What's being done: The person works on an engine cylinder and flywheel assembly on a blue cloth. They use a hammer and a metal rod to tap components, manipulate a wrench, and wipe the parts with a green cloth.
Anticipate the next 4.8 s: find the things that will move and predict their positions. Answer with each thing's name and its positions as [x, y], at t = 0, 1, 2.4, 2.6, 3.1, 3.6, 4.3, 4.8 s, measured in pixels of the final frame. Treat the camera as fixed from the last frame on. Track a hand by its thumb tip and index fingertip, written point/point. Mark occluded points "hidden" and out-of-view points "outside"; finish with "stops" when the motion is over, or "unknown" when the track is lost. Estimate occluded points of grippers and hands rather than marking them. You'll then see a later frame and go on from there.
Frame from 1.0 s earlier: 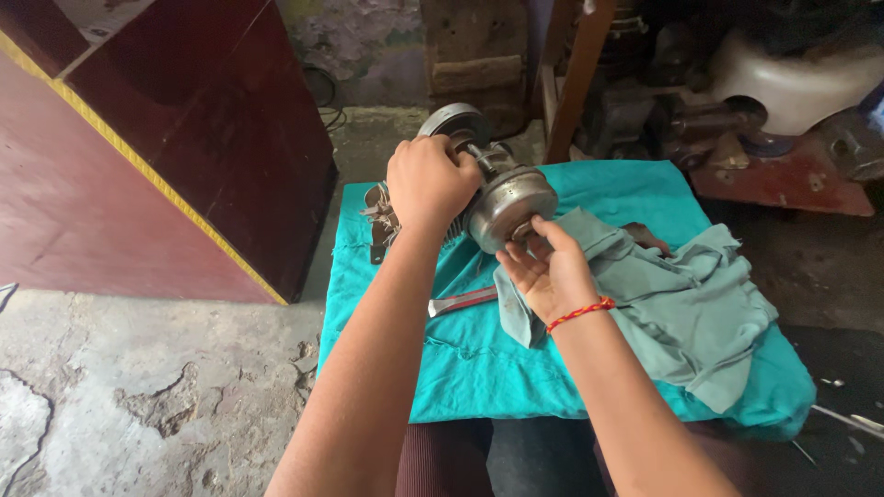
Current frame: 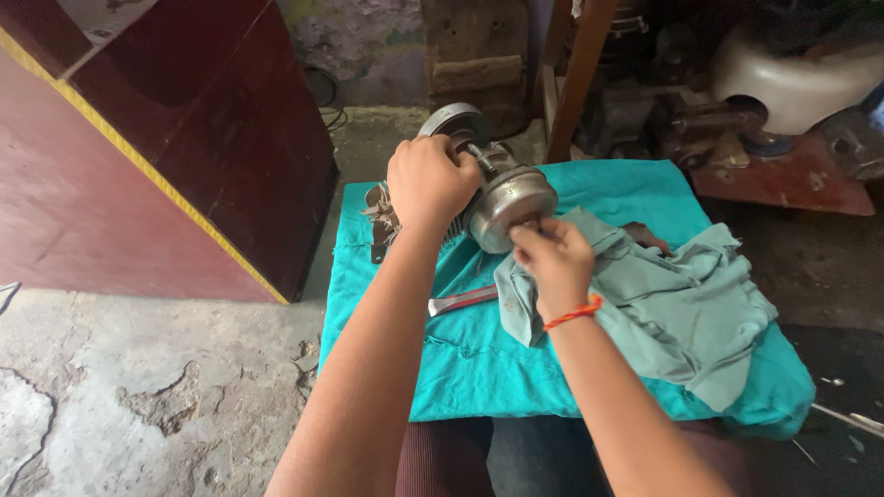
small round metal nut: [528, 229] [526, 234] [548, 242] [567, 248] [566, 251] [564, 251] [551, 251] [536, 257]
right hand: [522, 226]/[537, 221] [510, 234]/[534, 224] [532, 259]/[547, 230] [548, 263]/[566, 235] [549, 264]/[568, 240] [547, 261]/[566, 233] [553, 268]/[558, 238] [534, 271]/[539, 243]

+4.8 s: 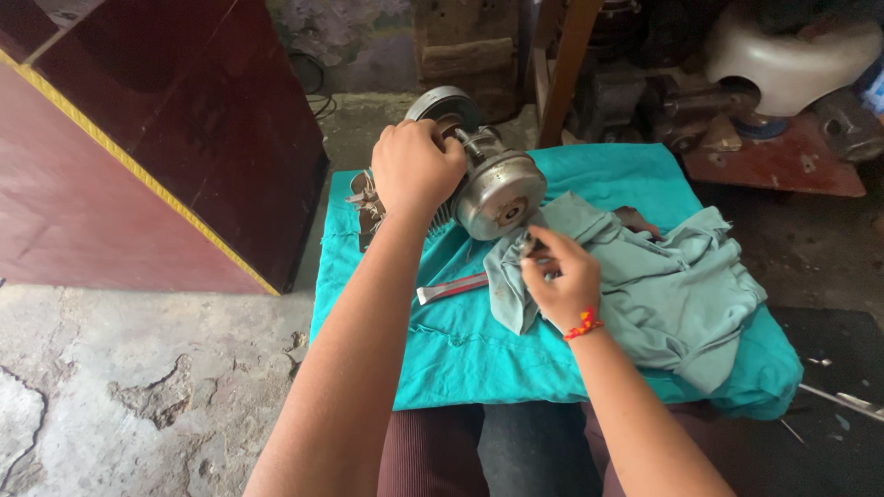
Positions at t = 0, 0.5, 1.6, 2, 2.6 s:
small round metal nut: [528, 246] [525, 244] [516, 216] [605, 212] [634, 207]
right hand: [526, 260]/[531, 231] [514, 253]/[534, 225] [504, 224]/[524, 203] [592, 215]/[615, 197] [625, 211]/[646, 190]

